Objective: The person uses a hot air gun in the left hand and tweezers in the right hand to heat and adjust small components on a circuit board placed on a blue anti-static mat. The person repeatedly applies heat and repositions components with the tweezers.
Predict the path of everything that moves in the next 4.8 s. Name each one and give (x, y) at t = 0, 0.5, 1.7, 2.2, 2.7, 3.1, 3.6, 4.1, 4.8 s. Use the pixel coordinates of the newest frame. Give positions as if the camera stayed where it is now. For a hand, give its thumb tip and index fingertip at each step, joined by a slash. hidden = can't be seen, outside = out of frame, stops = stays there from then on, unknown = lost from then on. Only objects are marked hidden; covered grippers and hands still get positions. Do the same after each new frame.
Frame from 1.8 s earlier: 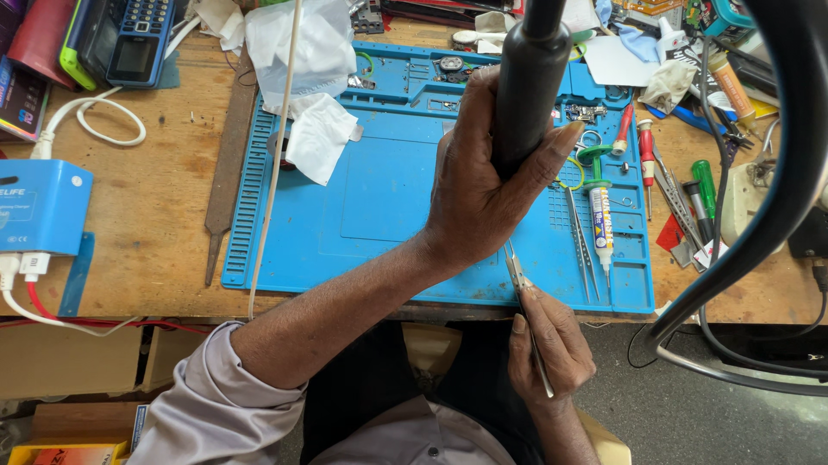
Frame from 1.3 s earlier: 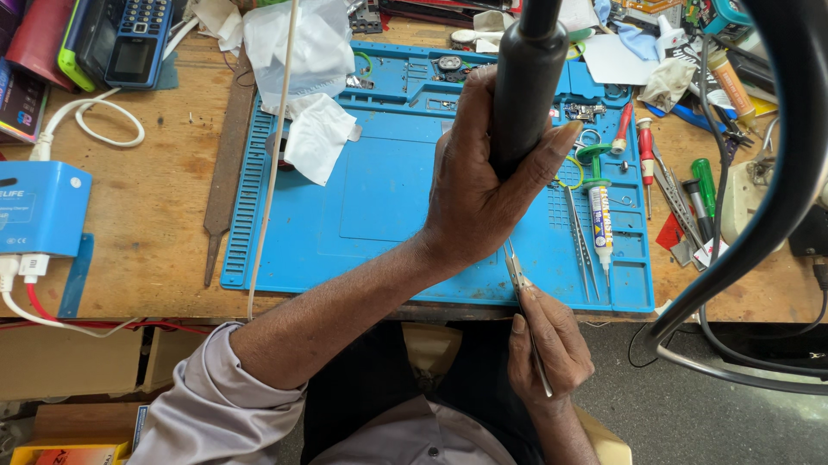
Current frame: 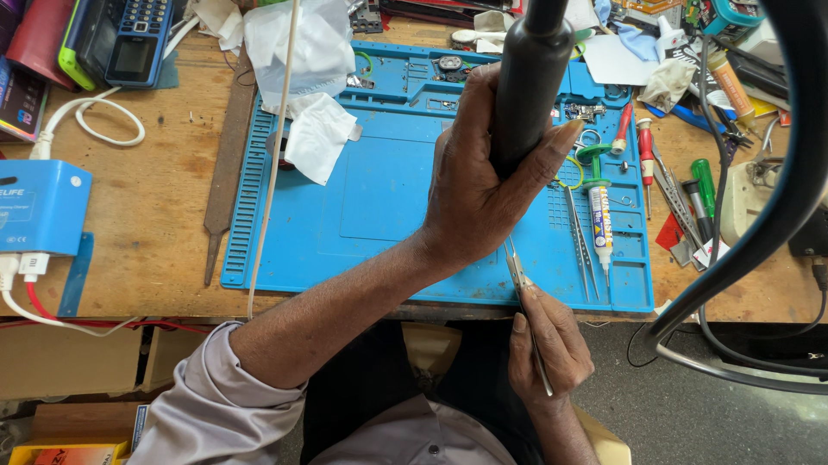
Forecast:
black hot air gun: (528, 90) (526, 92) (524, 100) (521, 99) (517, 101) (518, 102) (517, 105) (461, 146) (498, 114)
left hand: (569, 138)/(534, 101) (570, 137)/(534, 103) (569, 145)/(533, 113) (569, 141)/(530, 110) (572, 144)/(531, 106) (570, 145)/(530, 110) (567, 146)/(528, 111) (518, 161)/(484, 120) (557, 140)/(521, 96)

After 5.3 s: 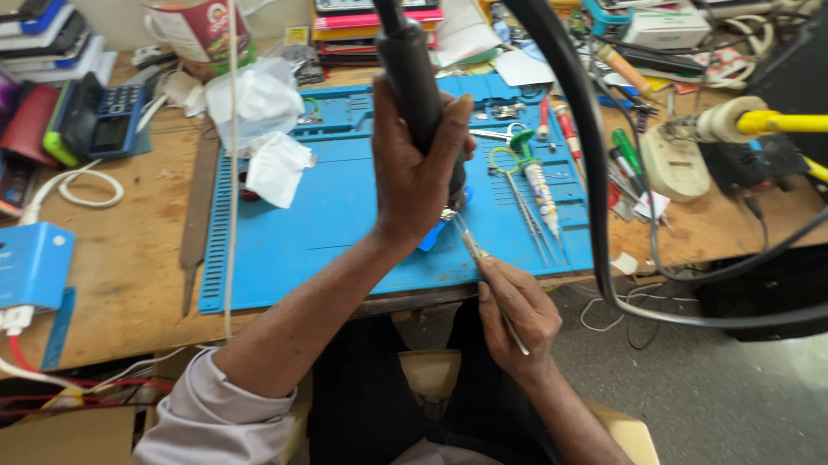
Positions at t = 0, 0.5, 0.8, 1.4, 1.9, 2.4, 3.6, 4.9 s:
black hot air gun: (419, 98) (433, 94) (431, 93) (428, 95) (427, 94) (428, 93) (416, 84) (423, 74)
left hand: (465, 109)/(433, 89) (482, 108)/(449, 81) (482, 107)/(448, 79) (480, 107)/(445, 83) (479, 107)/(444, 83) (480, 107)/(445, 85) (469, 95)/(435, 72) (469, 90)/(441, 72)

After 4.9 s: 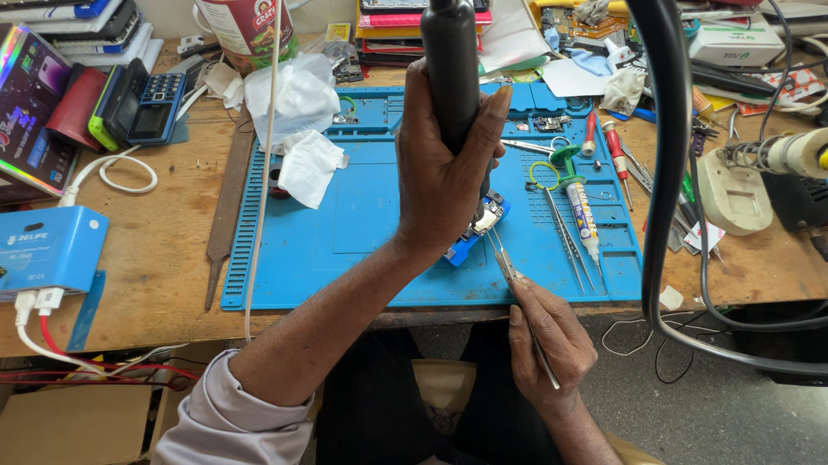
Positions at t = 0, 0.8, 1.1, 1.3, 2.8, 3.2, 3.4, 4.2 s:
black hot air gun: (455, 85) (460, 89) (462, 90) (460, 91) (466, 94) stops
left hand: (504, 104)/(474, 84) (508, 110)/(478, 87) (511, 115)/(479, 88) (511, 117)/(479, 88) (517, 119)/(484, 97) stops

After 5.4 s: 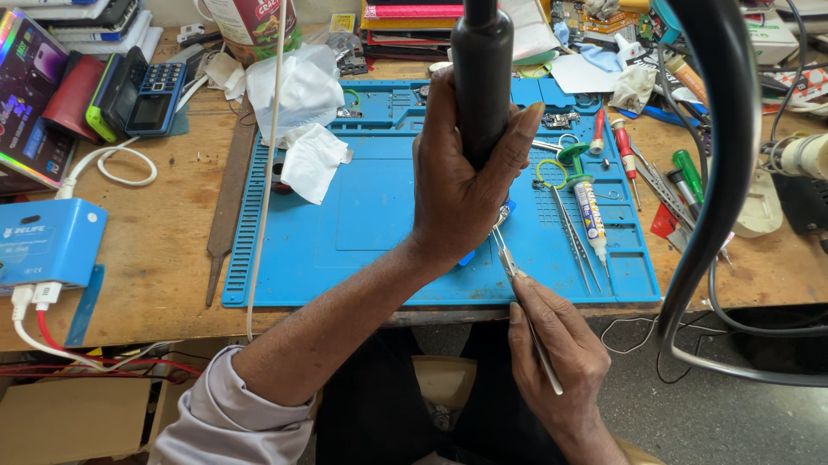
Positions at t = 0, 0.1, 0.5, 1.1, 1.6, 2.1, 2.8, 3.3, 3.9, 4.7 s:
metal tweezers: (527, 310) (526, 310) (518, 313) (512, 313) (508, 314) (508, 314) (508, 312) (515, 314) (519, 307) (527, 308)
right hand: (516, 308)/(520, 281) (514, 308)/(519, 280) (509, 311)/(513, 284) (502, 313)/(507, 291) (495, 322)/(506, 289) (501, 317)/(506, 287) (500, 317)/(505, 285) (505, 312)/(507, 285) (508, 309)/(506, 290) (514, 307)/(516, 285)

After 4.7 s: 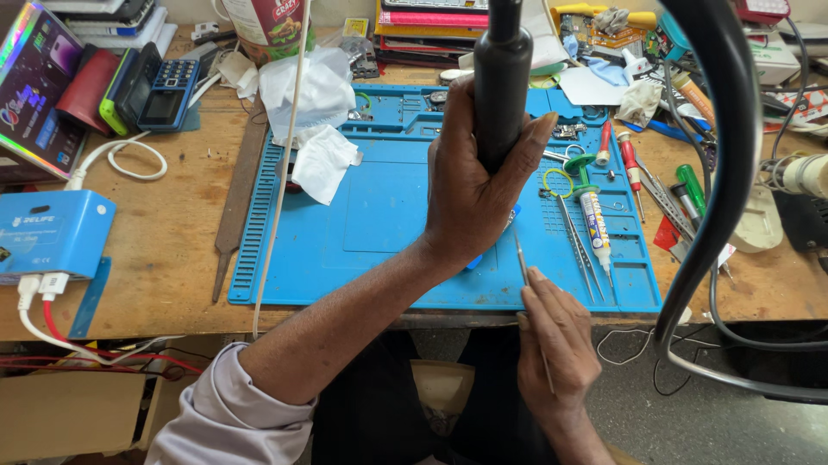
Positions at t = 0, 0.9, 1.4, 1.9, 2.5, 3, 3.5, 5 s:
right hand: (520, 309)/(523, 288) (534, 312)/(534, 295) (525, 310)/(528, 291) (523, 310)/(526, 293) (534, 307)/(535, 284) (525, 305)/(525, 289) (517, 307)/(518, 295) (510, 317)/(508, 303)

